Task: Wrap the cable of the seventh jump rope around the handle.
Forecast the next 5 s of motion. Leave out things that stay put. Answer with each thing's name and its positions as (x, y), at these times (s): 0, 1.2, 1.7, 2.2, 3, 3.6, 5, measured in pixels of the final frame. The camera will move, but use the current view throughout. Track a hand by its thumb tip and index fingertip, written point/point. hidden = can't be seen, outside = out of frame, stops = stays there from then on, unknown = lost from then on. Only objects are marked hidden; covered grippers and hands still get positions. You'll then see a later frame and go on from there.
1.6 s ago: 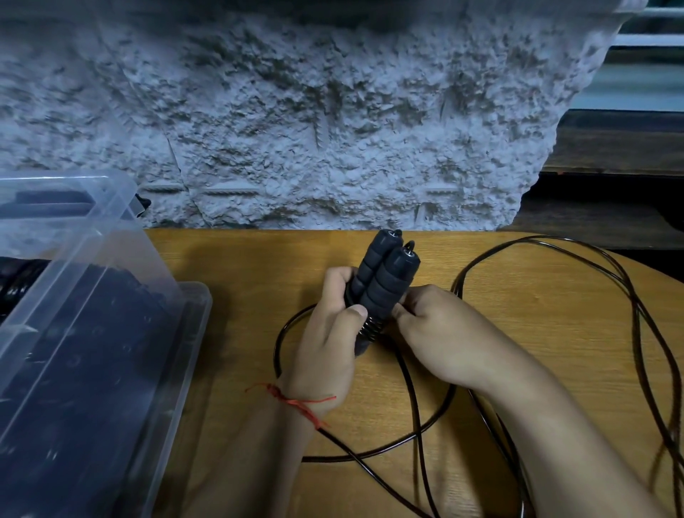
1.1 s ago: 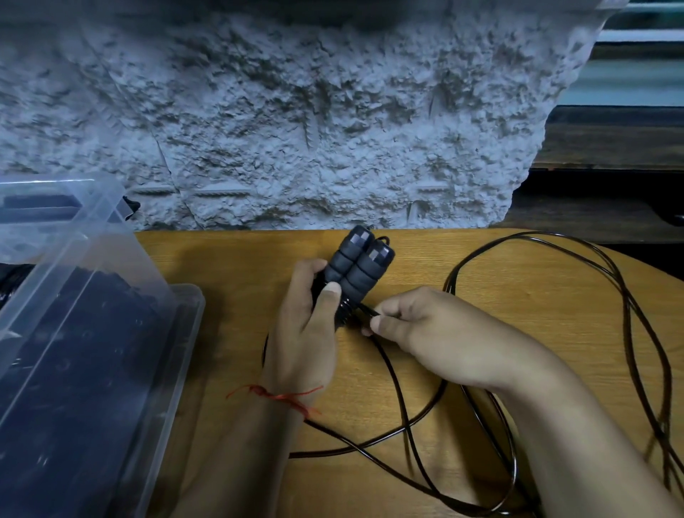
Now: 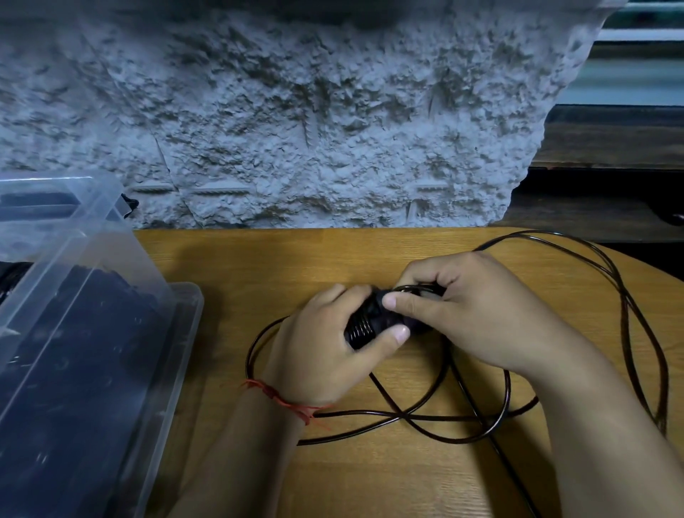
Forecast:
black jump rope with foam handles: (374, 318) (356, 318) (331, 285) (331, 272) (364, 319) (377, 350) (336, 271)
left hand: (395, 322)/(380, 306) (334, 285)/(353, 276) unknown
right hand: (388, 297)/(399, 311) (374, 303)/(364, 301) (345, 315)/(328, 282) (346, 304)/(357, 326) (373, 317)/(377, 322) (389, 319)/(409, 318) (343, 312)/(360, 329)

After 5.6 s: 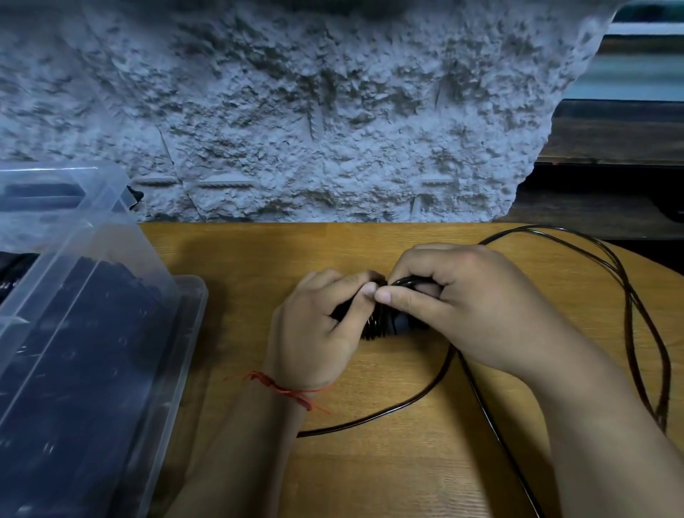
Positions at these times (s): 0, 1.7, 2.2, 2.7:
black jump rope with foam handles: (381, 314) (353, 273) (350, 285) (337, 283)
left hand: (368, 283)/(374, 288) (329, 256)/(334, 263) (349, 270)/(349, 267) (340, 266)/(333, 263)
right hand: (382, 289)/(396, 297) (347, 300)/(356, 290) (362, 291)/(350, 268) (351, 341)/(352, 291)

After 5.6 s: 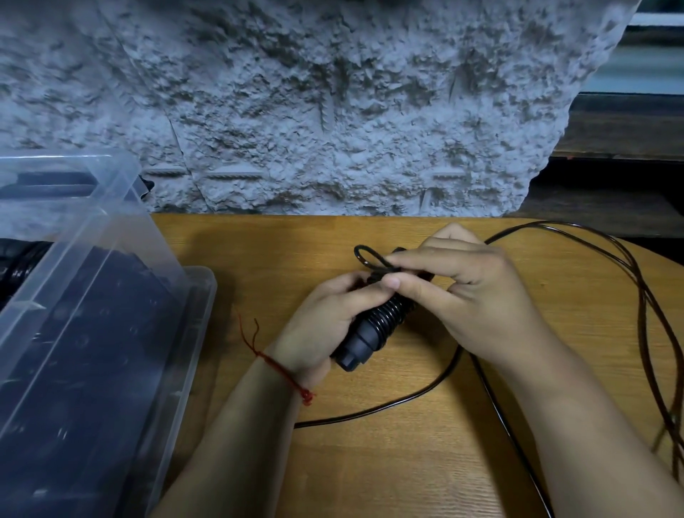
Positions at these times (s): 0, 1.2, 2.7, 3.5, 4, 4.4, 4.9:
black jump rope with foam handles: (381, 314) (396, 313) (398, 332) (393, 332) (393, 330) (394, 339) (397, 345)
left hand: (396, 284)/(401, 281) (375, 346)/(376, 301) (371, 336)/(379, 324) (379, 333)/(378, 304) (380, 326)/(376, 305) (380, 329)/(382, 321) (384, 327)/(375, 328)
right hand: (390, 280)/(385, 262) (405, 282)/(401, 281) (403, 308)/(380, 299) (403, 303)/(373, 284) (414, 311)/(367, 296) (389, 308)/(379, 315) (383, 311)/(383, 326)

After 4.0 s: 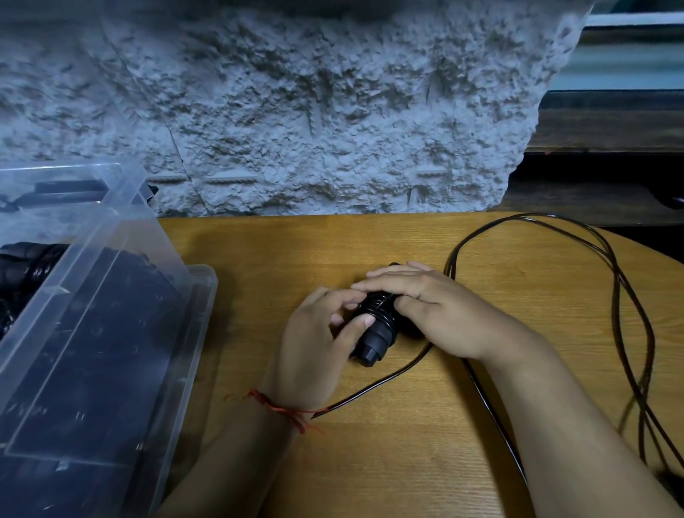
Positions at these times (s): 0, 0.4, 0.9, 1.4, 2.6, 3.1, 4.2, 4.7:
black jump rope with foam handles: (381, 316) (381, 324) (384, 329) (393, 333) (389, 335) (373, 309) (376, 301) (389, 281)
left hand: (368, 312)/(365, 294) (368, 315)/(368, 307) (371, 312)/(364, 315) (374, 325)/(379, 322) (399, 376)/(379, 353) (352, 286)/(336, 310) unknown
right hand: (399, 298)/(356, 286) (376, 296)/(367, 303) (371, 299)/(371, 313) (371, 289)/(373, 310) (367, 280)/(365, 305) (375, 285)/(361, 283) (349, 321)/(345, 266) (369, 274)/(370, 243)

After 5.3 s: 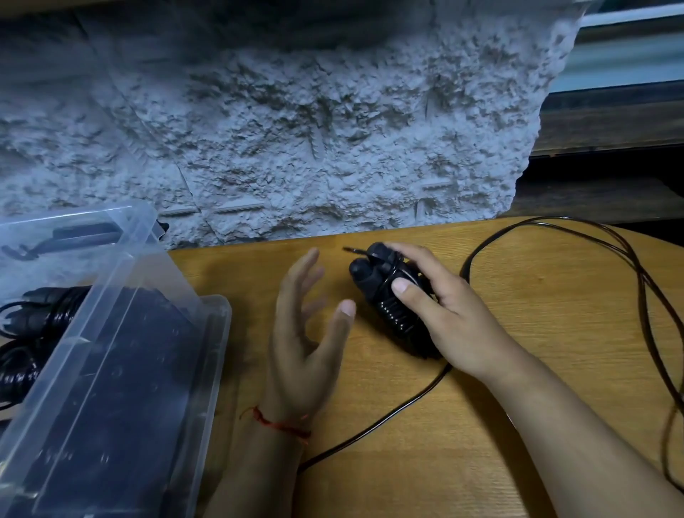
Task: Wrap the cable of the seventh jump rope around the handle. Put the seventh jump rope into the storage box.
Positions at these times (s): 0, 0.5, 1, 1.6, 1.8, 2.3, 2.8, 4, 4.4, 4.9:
black jump rope with foam handles: (399, 300) (392, 310) (397, 303) (394, 286) (377, 269) (316, 221) hidden outside outside outside
left hand: (345, 303)/(319, 256) (356, 302)/(354, 295) (366, 316)/(367, 307) (329, 288)/(343, 281) (334, 266)/(359, 257) (311, 244)/(324, 211) unknown
right hand: (395, 282)/(383, 247) (374, 301)/(370, 274) (397, 278)/(397, 282) (397, 258)/(390, 254) (389, 235)/(378, 231) (321, 212)/(341, 140) unknown

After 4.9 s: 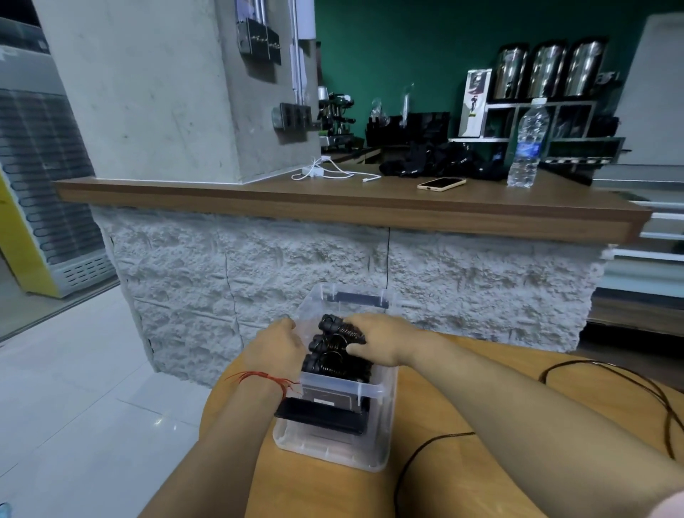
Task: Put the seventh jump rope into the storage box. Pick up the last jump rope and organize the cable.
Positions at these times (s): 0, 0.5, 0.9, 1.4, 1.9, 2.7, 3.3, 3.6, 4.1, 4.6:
black jump rope with foam handles: (598, 365) (598, 365) (598, 365) outside outside (570, 441) (546, 394) (533, 401) (516, 415) (506, 407)
left hand: (285, 334)/(291, 325) (458, 363)/(449, 361) (530, 478)/(454, 413) outside/(568, 502) (544, 514)/(521, 505) (602, 422)/(608, 431) (588, 416)/(606, 423) (564, 432)/(562, 396) (539, 416)/(538, 384) (518, 401)/(513, 379)
right hand: (347, 346)/(345, 316) (494, 364)/(492, 334) (674, 490)/(683, 465) outside outside (603, 425)/(621, 411) (576, 398)/(591, 376) (627, 367)/(608, 369) (578, 373)/(572, 376) (555, 363)/(549, 364)

